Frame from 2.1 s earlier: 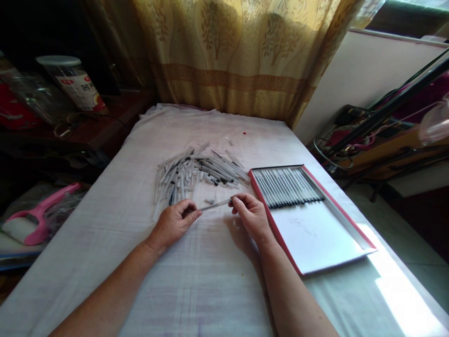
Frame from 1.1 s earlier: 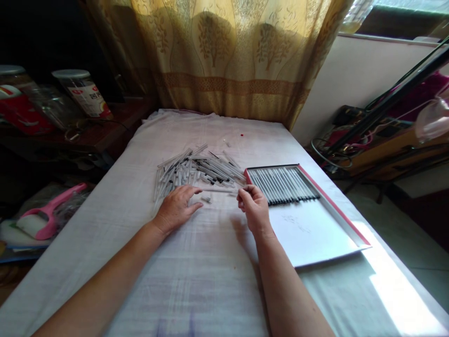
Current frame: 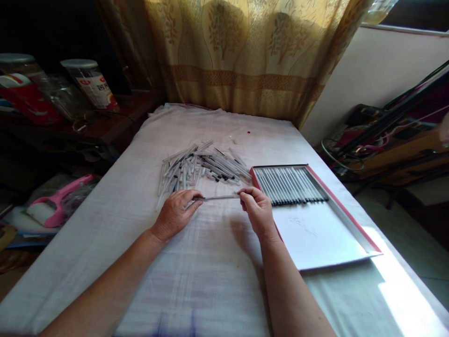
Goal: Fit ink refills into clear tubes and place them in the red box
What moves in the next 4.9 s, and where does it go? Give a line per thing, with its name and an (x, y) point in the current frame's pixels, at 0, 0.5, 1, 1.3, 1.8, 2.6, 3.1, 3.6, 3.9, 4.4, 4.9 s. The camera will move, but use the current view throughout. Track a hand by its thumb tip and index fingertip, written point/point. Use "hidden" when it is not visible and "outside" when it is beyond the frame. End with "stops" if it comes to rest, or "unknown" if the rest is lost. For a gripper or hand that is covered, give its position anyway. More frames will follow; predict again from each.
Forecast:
clear pen with black end: (220, 198) (215, 200) (214, 200) (265, 177) (308, 178) (317, 184) hidden hidden hidden hidden hidden
clear pen tube: hidden hidden hidden hidden hidden hidden hidden (205, 190) (198, 182) (171, 185) (179, 183)
left hand: (200, 201)/(202, 197) (201, 204)/(204, 201) (199, 202)/(202, 198) (193, 196)/(195, 183) (189, 192)/(188, 194) (182, 189)/(186, 195) (183, 190)/(188, 197) (191, 194)/(192, 183) (185, 190)/(188, 186) (175, 183)/(175, 180) (179, 186)/(180, 182)
right hand: (241, 193)/(238, 195) (229, 202)/(227, 203) (226, 201)/(222, 203) (275, 183)/(273, 182) (310, 186)/(308, 184) (276, 170)/(274, 169) (235, 170)/(235, 171) (224, 189)/(221, 191) (226, 182)/(223, 182) (224, 183)/(226, 183) (226, 185)/(227, 186)

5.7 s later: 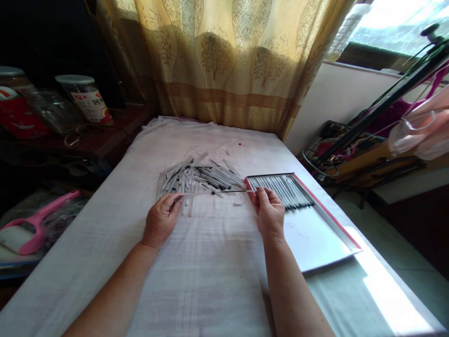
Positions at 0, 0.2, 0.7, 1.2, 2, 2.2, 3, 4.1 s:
clear pen tube: (195, 193) (197, 193) (206, 203) (196, 197) (195, 197) (196, 198) (206, 202) (214, 207)
thin black ink refill: (235, 191) (235, 190) (219, 200) hidden hidden hidden hidden hidden
small black end plug: hidden hidden hidden (213, 192) (213, 192) (213, 192) (232, 202) (230, 203)
left hand: (181, 200)/(184, 196) (182, 200)/(185, 196) (195, 209)/(197, 204) (190, 206)/(192, 200) (188, 204)/(191, 199) (189, 205)/(192, 200) (194, 209)/(196, 205) (199, 215)/(203, 208)
right hand: (258, 187)/(256, 190) (261, 184)/(258, 188) (229, 194)/(225, 194) (218, 190)/(214, 189) (218, 214)/(213, 210) (200, 244)/(203, 227) (234, 199)/(229, 200) (232, 201)/(230, 202)

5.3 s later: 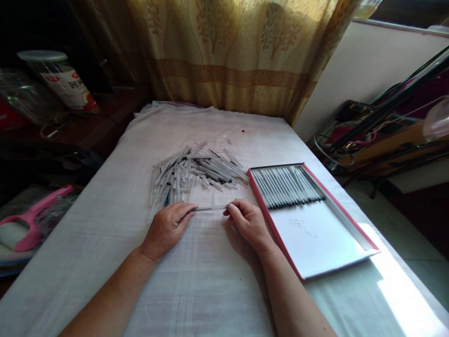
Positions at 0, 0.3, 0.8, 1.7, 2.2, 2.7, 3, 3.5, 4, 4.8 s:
clear pen tube: (209, 209) (209, 208) (208, 205) (220, 196) (229, 188) (230, 186) (223, 193) (218, 198) (214, 208) (227, 193)
small translucent pen cap: hidden hidden hidden hidden hidden (194, 174) (195, 191) (195, 197) (196, 207) hidden
left hand: (194, 214)/(198, 207) (194, 213)/(198, 208) (194, 212)/(196, 206) (205, 197)/(204, 193) (197, 181)/(200, 176) (198, 175)/(194, 172) (197, 192)/(192, 189) (197, 198)/(191, 194) (202, 209)/(196, 205) (199, 206)/(194, 194)
right hand: (228, 206)/(227, 213) (229, 206)/(225, 207) (231, 204)/(229, 203) (239, 196)/(238, 196) (249, 197)/(243, 191) (248, 196)/(245, 193) (244, 199)/(238, 196) (240, 201)/(234, 199) (229, 211)/(223, 209) (246, 198)/(241, 195)

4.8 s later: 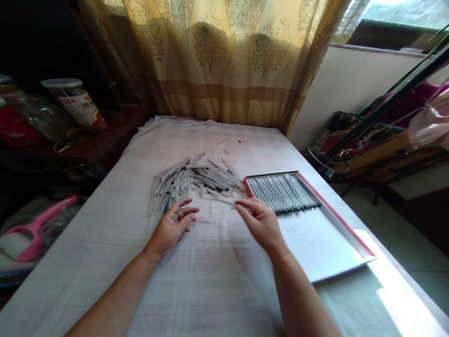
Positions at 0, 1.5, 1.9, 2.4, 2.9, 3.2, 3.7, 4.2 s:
clear pen tube: (223, 201) (309, 192) hidden hidden hidden hidden hidden hidden
thin black ink refill: hidden hidden hidden hidden hidden hidden (239, 198) (223, 208)
left hand: (196, 213)/(192, 202) (195, 215)/(194, 210) (195, 215)/(195, 211) (190, 216)/(192, 203) (191, 217)/(193, 211) (189, 216)/(190, 213) (187, 213)/(189, 209) (193, 219)/(195, 216)
right hand: (241, 205)/(236, 203) (247, 186)/(245, 185) (245, 183)/(246, 186) (222, 209)/(217, 207) (241, 193)/(238, 194) (243, 194)/(240, 195) (262, 192)/(260, 194) (233, 201)/(231, 202)

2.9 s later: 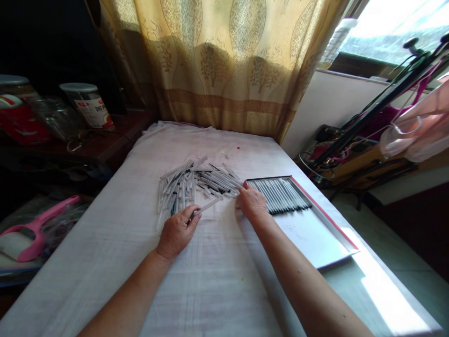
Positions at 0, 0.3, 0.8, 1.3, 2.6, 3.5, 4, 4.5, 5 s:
clear pen tube: (208, 205) (205, 205) (206, 204) (215, 209) (205, 202) (213, 208) (215, 212) stops
thin black ink refill: hidden hidden (244, 196) (229, 206) hidden hidden hidden hidden hidden
small black end plug: hidden hidden hidden hidden (226, 191) (228, 203) (230, 209) stops
left hand: (199, 215)/(200, 210) (197, 213)/(197, 211) (195, 211)/(196, 207) (202, 216)/(202, 214) (197, 211)/(198, 207) (201, 216)/(203, 212) (203, 218)/(205, 214) (202, 218)/(205, 214) (204, 218)/(202, 219)
right hand: (243, 194)/(239, 195) (244, 195)/(241, 196) (265, 191)/(262, 193) (239, 199)/(236, 200) (227, 189)/(224, 189) (228, 203)/(226, 200) (231, 207)/(227, 213) stops

